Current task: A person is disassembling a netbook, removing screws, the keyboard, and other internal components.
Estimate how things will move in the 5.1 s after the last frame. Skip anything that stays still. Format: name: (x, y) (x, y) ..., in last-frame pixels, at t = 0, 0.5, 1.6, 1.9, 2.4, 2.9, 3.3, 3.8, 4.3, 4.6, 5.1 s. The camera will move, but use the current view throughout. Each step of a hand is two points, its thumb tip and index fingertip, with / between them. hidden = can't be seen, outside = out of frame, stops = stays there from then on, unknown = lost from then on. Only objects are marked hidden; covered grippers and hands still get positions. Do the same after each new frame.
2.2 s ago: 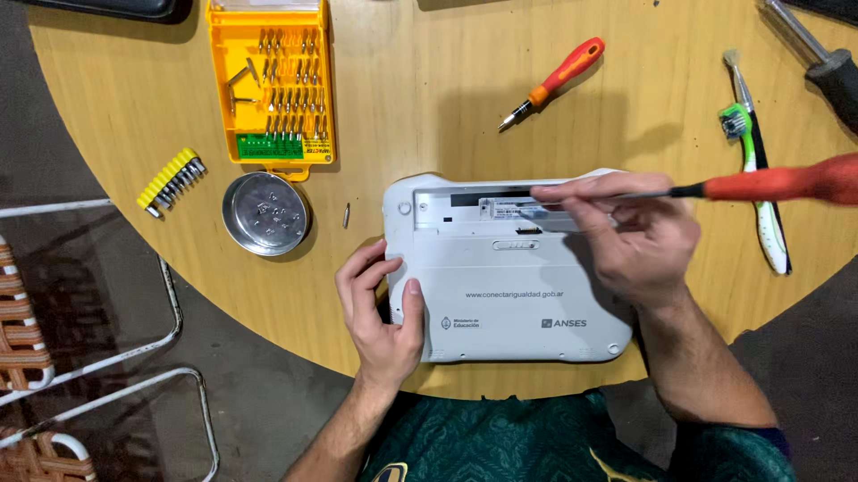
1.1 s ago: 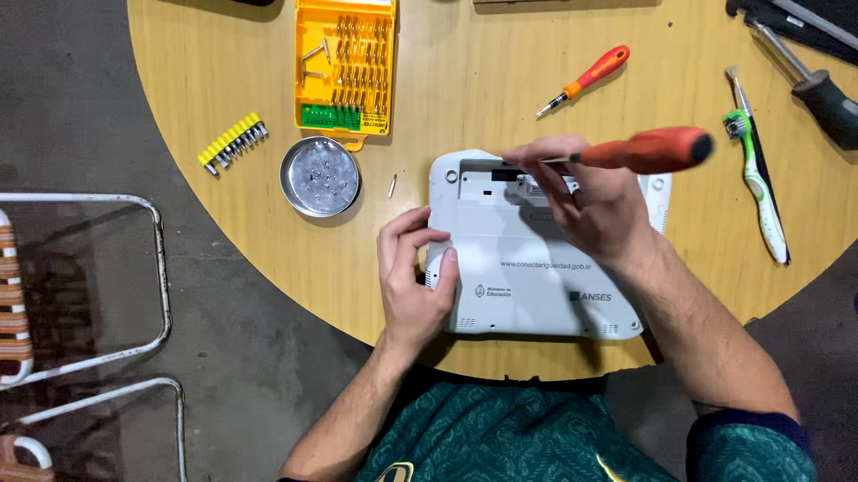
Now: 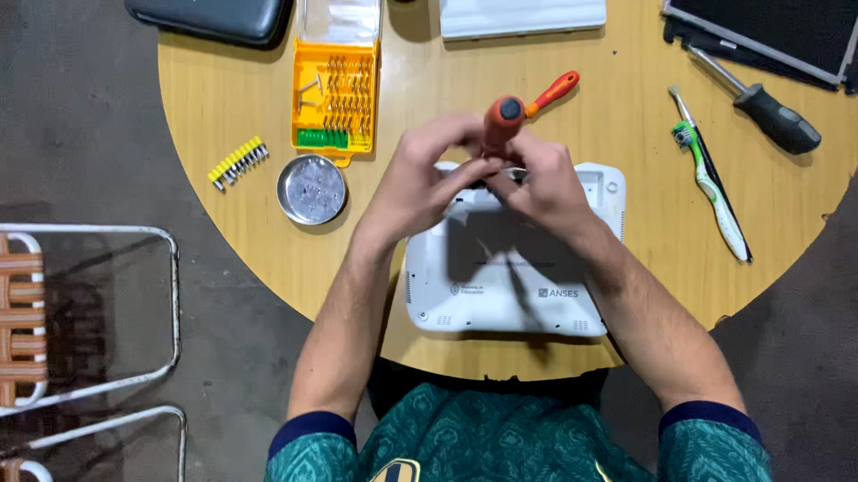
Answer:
long red-handled screwdriver: (495, 145) (535, 133) (568, 104) (559, 118) (510, 145) (486, 154) (498, 144) (517, 139) (599, 98) (619, 95) (623, 111)
left hand: (502, 163)/(504, 142) (514, 159)/(506, 151) (449, 120)/(461, 105) (452, 124)/(463, 115) (482, 160)/(492, 133) (489, 161)/(485, 165) (506, 166)/(505, 156) (498, 165)/(467, 115) (476, 184)/(474, 173) (391, 174)/(389, 172) (317, 190)/(284, 162)
right hand: (479, 164)/(491, 171) (482, 159)/(488, 132) (487, 160)/(489, 146) (488, 161)/(486, 148) (478, 166)/(486, 159) (471, 175)/(480, 168) (488, 160)/(498, 134) (477, 160)/(485, 155) (504, 148)/(517, 136) (512, 145)/(523, 130) (537, 163)/(546, 140)

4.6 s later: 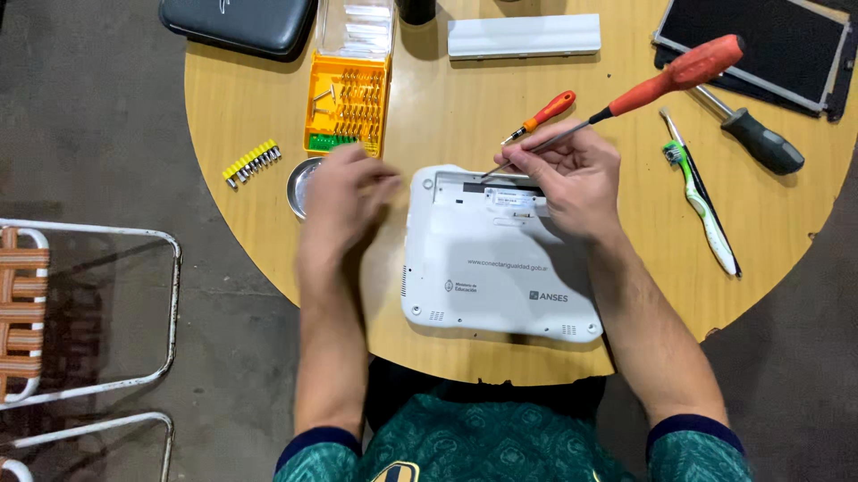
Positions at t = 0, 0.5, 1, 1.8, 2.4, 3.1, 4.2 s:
white netbook: (508, 253) (508, 253) (508, 253) (508, 253) (508, 253) (508, 253) (515, 229)
long red-handled screwdriver: (609, 112) (613, 128) (617, 149) (539, 151) (546, 143) (546, 150) (670, 84)
left hand: (397, 181)/(395, 178) (327, 193)/(297, 165) (480, 185)/(467, 142) (543, 168)/(553, 163) (565, 164)/(541, 158) (559, 177)/(537, 167) (542, 312)/(564, 269)
right hand: (510, 156)/(521, 142) (533, 173)/(542, 153) (542, 168)/(552, 152) (527, 170)/(531, 181) (532, 173)/(533, 169) (519, 174)/(535, 162) (578, 144)/(584, 131)

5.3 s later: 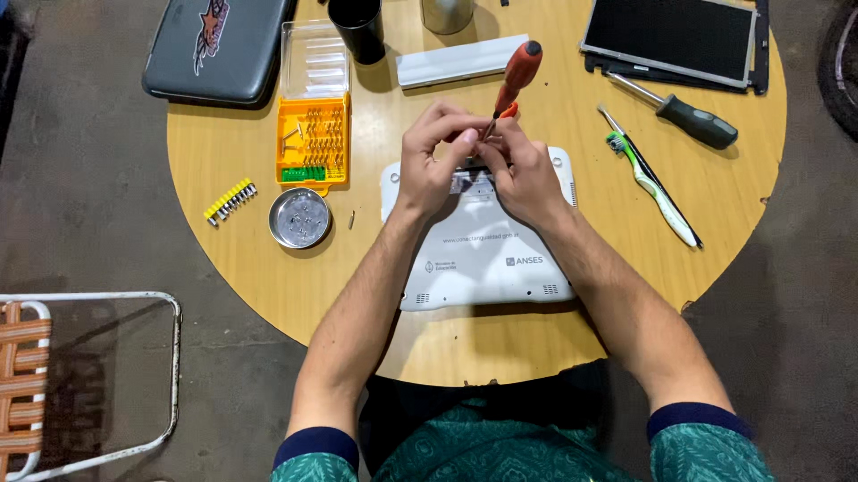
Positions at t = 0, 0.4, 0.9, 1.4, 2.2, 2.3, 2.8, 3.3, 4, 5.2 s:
long red-handled screwdriver: (499, 111) (494, 121) (528, 104) (556, 91) (577, 71) (599, 75) (579, 102) (541, 113) (544, 118) (536, 114)
left hand: (474, 129)/(489, 116) (476, 137)/(490, 124) (455, 165)/(463, 146) (460, 173)/(458, 168) (288, 201)/(285, 186) (337, 159)/(339, 152) (506, 109)/(508, 109) (509, 105)/(518, 101) (572, 115)/(532, 102) (537, 138)/(538, 123)
right hand: (478, 143)/(479, 134) (481, 150)/(477, 138) (487, 138)/(487, 135) (493, 133)/(498, 125) (505, 119)/(517, 114) (524, 121)/(535, 118) (534, 131)/(537, 124) (517, 138)/(516, 130) (536, 154)/(520, 141) (514, 146)/(524, 120)

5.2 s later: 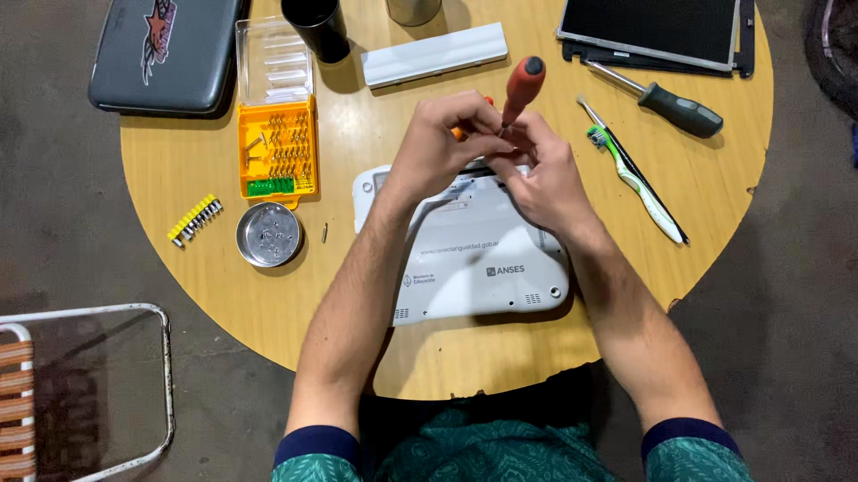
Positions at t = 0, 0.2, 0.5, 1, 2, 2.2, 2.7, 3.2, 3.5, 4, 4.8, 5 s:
long red-handled screwdriver: (508, 120) (521, 128) (514, 119) (503, 113) (519, 108) (516, 115) (556, 100) (570, 93) (556, 87) (552, 70) (577, 31) (571, 32)
left hand: (511, 146)/(509, 132) (522, 152)/(510, 135) (505, 142)/(511, 136) (506, 136)/(494, 139) (472, 174)/(474, 154) (472, 173)/(474, 153) (480, 179)/(480, 164) (442, 170)/(439, 165) (290, 221)/(289, 218) (265, 233)/(257, 223) (367, 169)/(367, 158) (370, 179)/(370, 174)
right hand: (487, 153)/(496, 126) (497, 149)/(506, 129) (497, 149)/(493, 116) (493, 151)/(500, 129) (492, 144)/(495, 134) (492, 146)/(493, 137) (505, 140)/(509, 133) (505, 140)/(512, 129) (510, 140)/(521, 137) (519, 141)/(534, 139) (531, 136)/(549, 127) (533, 135)/(548, 128)

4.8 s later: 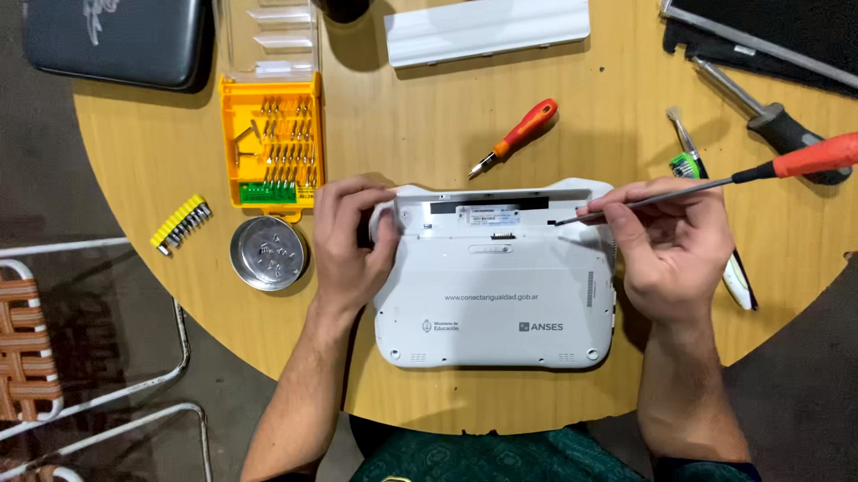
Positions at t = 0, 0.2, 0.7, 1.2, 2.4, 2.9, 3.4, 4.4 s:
long red-handled screwdriver: (772, 170) (758, 155) (747, 170) (854, 169) (631, 276) stops
left hand: (386, 208)/(388, 194) (389, 217)/(390, 213) (416, 214)/(418, 179) (434, 207)/(446, 186) (423, 202)/(432, 196) (422, 209)/(434, 191) (422, 211)/(435, 191) (420, 218)/(434, 188)
right hand: (612, 201)/(641, 195) (612, 194)/(636, 189) (609, 195)/(634, 193) (671, 209)/(692, 203) (570, 208)/(553, 186) (553, 209)/(544, 185) (553, 213)/(545, 184) (558, 219)/(538, 180)

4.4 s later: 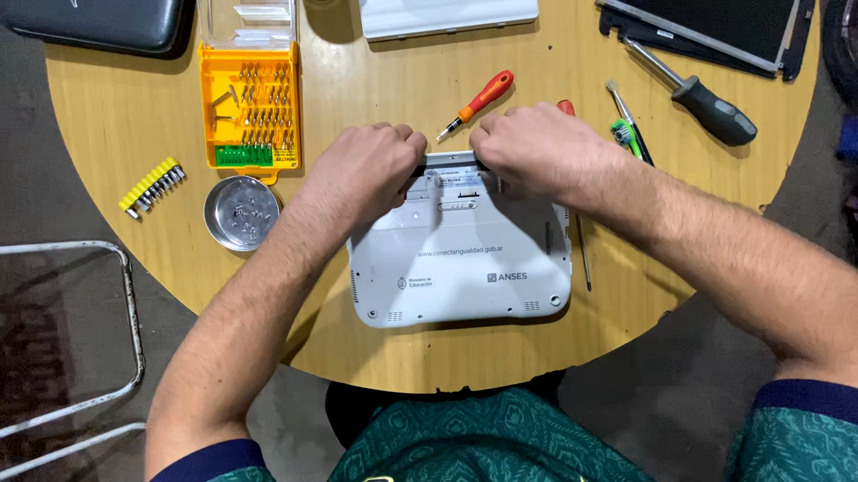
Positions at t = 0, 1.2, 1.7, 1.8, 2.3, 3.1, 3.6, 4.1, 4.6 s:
white netbook: (459, 237) (457, 231) (451, 240) (446, 244) (519, 332) (446, 330) (422, 320) (435, 293) (440, 289)
long red-handled screwdriver: (579, 214) (579, 214) (579, 214) (579, 214) (579, 214) (579, 214) (498, 203) (590, 212) (590, 212)
left hand: (392, 185)/(404, 155) (361, 259)/(336, 209) (351, 274)/(320, 234) (354, 286)/(307, 237) outside (594, 410)/(596, 404) (564, 371)/(580, 372) (546, 354)/(544, 332) (345, 356)/(306, 308)
right hand: (516, 184)/(497, 148) (563, 249)/(569, 187) (544, 267)/(572, 216) (549, 259)/(568, 216) (509, 258)/(530, 206) (492, 242)/(506, 224) (510, 239)/(522, 234) (564, 311)/(569, 295) (511, 406)/(522, 348)

